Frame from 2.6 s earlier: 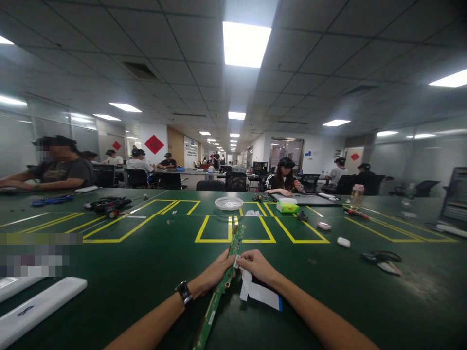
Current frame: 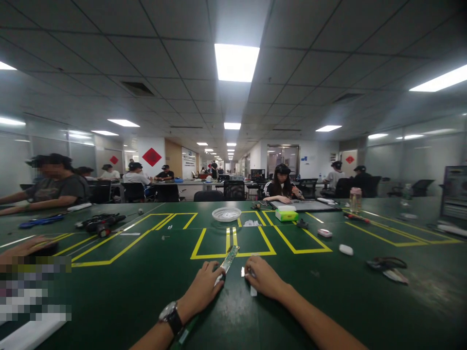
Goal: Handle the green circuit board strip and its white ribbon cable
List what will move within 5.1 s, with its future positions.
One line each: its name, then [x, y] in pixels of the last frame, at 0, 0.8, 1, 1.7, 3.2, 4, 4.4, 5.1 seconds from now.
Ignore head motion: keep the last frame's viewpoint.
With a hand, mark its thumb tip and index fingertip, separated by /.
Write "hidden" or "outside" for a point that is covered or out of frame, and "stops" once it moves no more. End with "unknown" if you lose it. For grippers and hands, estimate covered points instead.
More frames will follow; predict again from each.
green circuit board strip: [217, 278] [222, 283] [225, 282] [222, 289] [219, 305] [219, 307] [218, 311] [223, 308]
white ribbon cable: [252, 289] [246, 310] [249, 309] [251, 309] [257, 305] [258, 307] [260, 314] [260, 309]
left hand: [223, 281]/[227, 275] [228, 271]/[231, 262] [230, 264]/[233, 265] [231, 266]/[234, 267] [233, 274]/[238, 269] [233, 274]/[238, 269] [233, 279]/[239, 269] [233, 278]/[233, 288]
right hand: [248, 276]/[245, 273] [232, 275]/[237, 284] [235, 275]/[239, 284] [237, 272]/[241, 284] [237, 273]/[240, 284] [238, 274]/[241, 285] [238, 276]/[241, 289] [237, 278]/[238, 281]

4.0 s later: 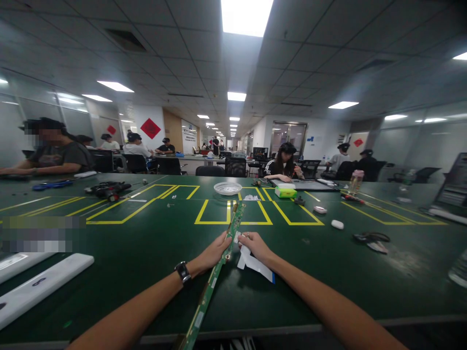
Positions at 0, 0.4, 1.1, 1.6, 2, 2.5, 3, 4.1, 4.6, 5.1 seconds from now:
green circuit board strip: [221, 261] [220, 263] [224, 261] [241, 234] [239, 232] [237, 228] [232, 229] [250, 221] [221, 236] [251, 220]
white ribbon cable: [254, 262] [255, 267] [251, 265] [267, 250] [269, 249] [257, 245] [248, 247] [267, 239] [242, 253] [268, 239]
left hand: [234, 237]/[238, 233] [233, 240]/[239, 233] [233, 240]/[233, 248] [217, 225]/[221, 224] [217, 224]/[219, 223] [212, 219]/[215, 217] [209, 223]/[215, 218] [213, 226]/[218, 223] [209, 222]/[214, 221] [209, 224]/[214, 222]
right hand: [238, 237]/[240, 246] [238, 238]/[240, 249] [237, 240]/[238, 243] [260, 225]/[262, 230] [265, 227]/[266, 231] [256, 233]/[254, 229] [249, 235]/[247, 229] [265, 228]/[265, 226] [241, 245]/[239, 233] [266, 228]/[264, 228]

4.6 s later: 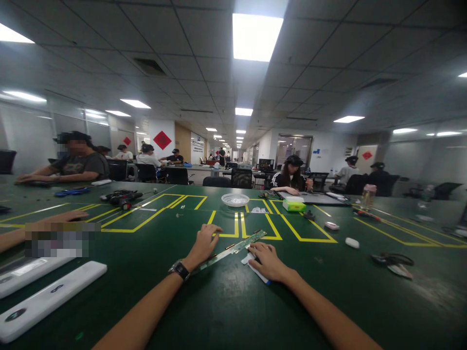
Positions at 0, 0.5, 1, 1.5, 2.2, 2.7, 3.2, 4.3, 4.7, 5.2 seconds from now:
green circuit board strip: [230, 250] [259, 234] [240, 243] [249, 235] [241, 239] [223, 270] [228, 278] [223, 280] [224, 272] [223, 271]
white ribbon cable: [255, 269] [280, 256] [258, 265] [267, 259] [262, 263] [262, 264] [262, 264] [253, 273] [256, 282] [257, 282]
left hand: [218, 234]/[223, 234] [218, 236]/[223, 235] [218, 237]/[222, 235] [217, 237]/[221, 237] [225, 247]/[229, 239] [230, 245]/[231, 246] [238, 257]/[238, 248] [238, 261]/[236, 237] [239, 248]/[242, 244] [239, 241]/[239, 243]
right hand: [250, 260]/[247, 248] [275, 243]/[273, 243] [254, 255]/[253, 245] [266, 247]/[265, 242] [260, 250]/[260, 243] [259, 250]/[257, 246] [258, 253]/[255, 244] [251, 260]/[248, 252] [250, 258]/[250, 256] [244, 254]/[249, 259]

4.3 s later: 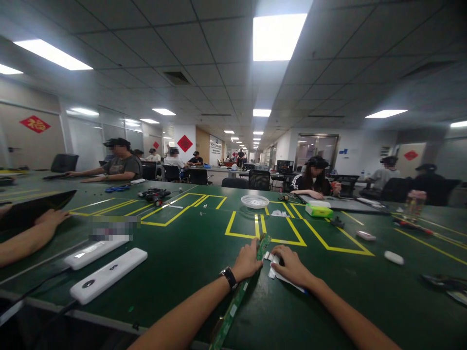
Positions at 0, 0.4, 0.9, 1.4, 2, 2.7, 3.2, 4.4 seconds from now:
green circuit board strip: [247, 281] [247, 272] [247, 272] [250, 275] [250, 279] [250, 279] [254, 284] hidden
white ribbon cable: [282, 277] [286, 286] [289, 286] [290, 284] [291, 287] [293, 286] [296, 290] hidden
left hand: [261, 263]/[258, 239] [262, 251]/[265, 247] [263, 243]/[262, 245] [266, 247]/[266, 245] [267, 248]/[267, 249] [268, 250]/[268, 251] [270, 257]/[275, 252] [239, 227]/[246, 234]
right hand: [275, 264]/[272, 256] [274, 262]/[274, 260] [269, 257]/[273, 263] [271, 254]/[276, 260] [271, 255]/[277, 261] [271, 256]/[277, 262] [271, 258]/[275, 267] unknown

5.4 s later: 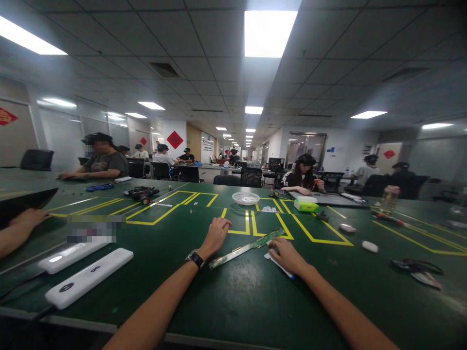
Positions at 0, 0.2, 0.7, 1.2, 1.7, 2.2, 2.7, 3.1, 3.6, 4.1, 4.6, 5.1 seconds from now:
green circuit board strip: [250, 247] [244, 258] [246, 261] [247, 260] [239, 269] [235, 271] [232, 278] [229, 272] stops
white ribbon cable: [279, 264] [272, 264] [269, 259] [269, 258] [262, 265] [260, 268] [258, 267] [257, 267] [256, 267] [273, 280] [261, 282] [260, 284]
left hand: [229, 224]/[233, 227] [225, 221]/[229, 223] [231, 230]/[235, 233] [236, 237]/[240, 240] [240, 243]/[241, 237] [242, 245]/[242, 240] [245, 252]/[244, 244] [241, 251]/[247, 237] [245, 243]/[243, 231] [244, 233]/[244, 238] [250, 237]/[247, 236] [250, 238]/[248, 237]
right hand: [271, 251]/[269, 248] [268, 255]/[262, 249] [270, 254]/[262, 249] [270, 252]/[261, 249] [262, 257]/[251, 253] [259, 260]/[248, 258] [258, 261]/[248, 257] [258, 260]/[247, 255] [253, 258]/[250, 249] [255, 256]/[253, 248] [250, 247]/[251, 254] [250, 248]/[251, 254]

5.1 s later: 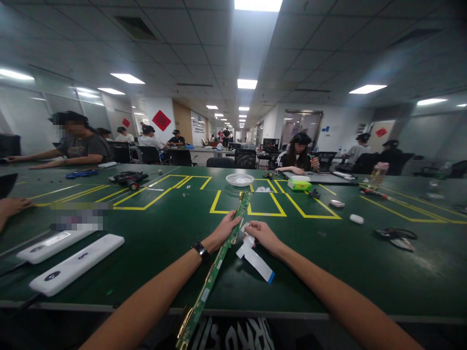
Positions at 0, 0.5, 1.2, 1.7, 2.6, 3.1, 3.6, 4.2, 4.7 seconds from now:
green circuit board strip: [223, 250] [223, 251] [224, 252] [225, 250] [225, 252] [227, 250] [229, 250] [237, 246] [247, 234]
white ribbon cable: [254, 258] [255, 257] [255, 258] [256, 259] [256, 258] [259, 258] [265, 258] [270, 253] [280, 238]
left hand: [244, 217]/[242, 216] [245, 218]/[244, 216] [245, 218]/[244, 217] [245, 217]/[243, 217] [245, 218]/[244, 218] [246, 220]/[246, 219] [248, 225]/[250, 224] [242, 220]/[245, 228] [230, 214]/[232, 218]
right hand: [244, 226]/[246, 232] [245, 227]/[246, 231] [245, 227]/[246, 232] [245, 227]/[247, 232] [245, 227]/[246, 232] [245, 227]/[247, 233] [246, 230]/[248, 236] [251, 228]/[252, 233] [272, 220]/[272, 220]

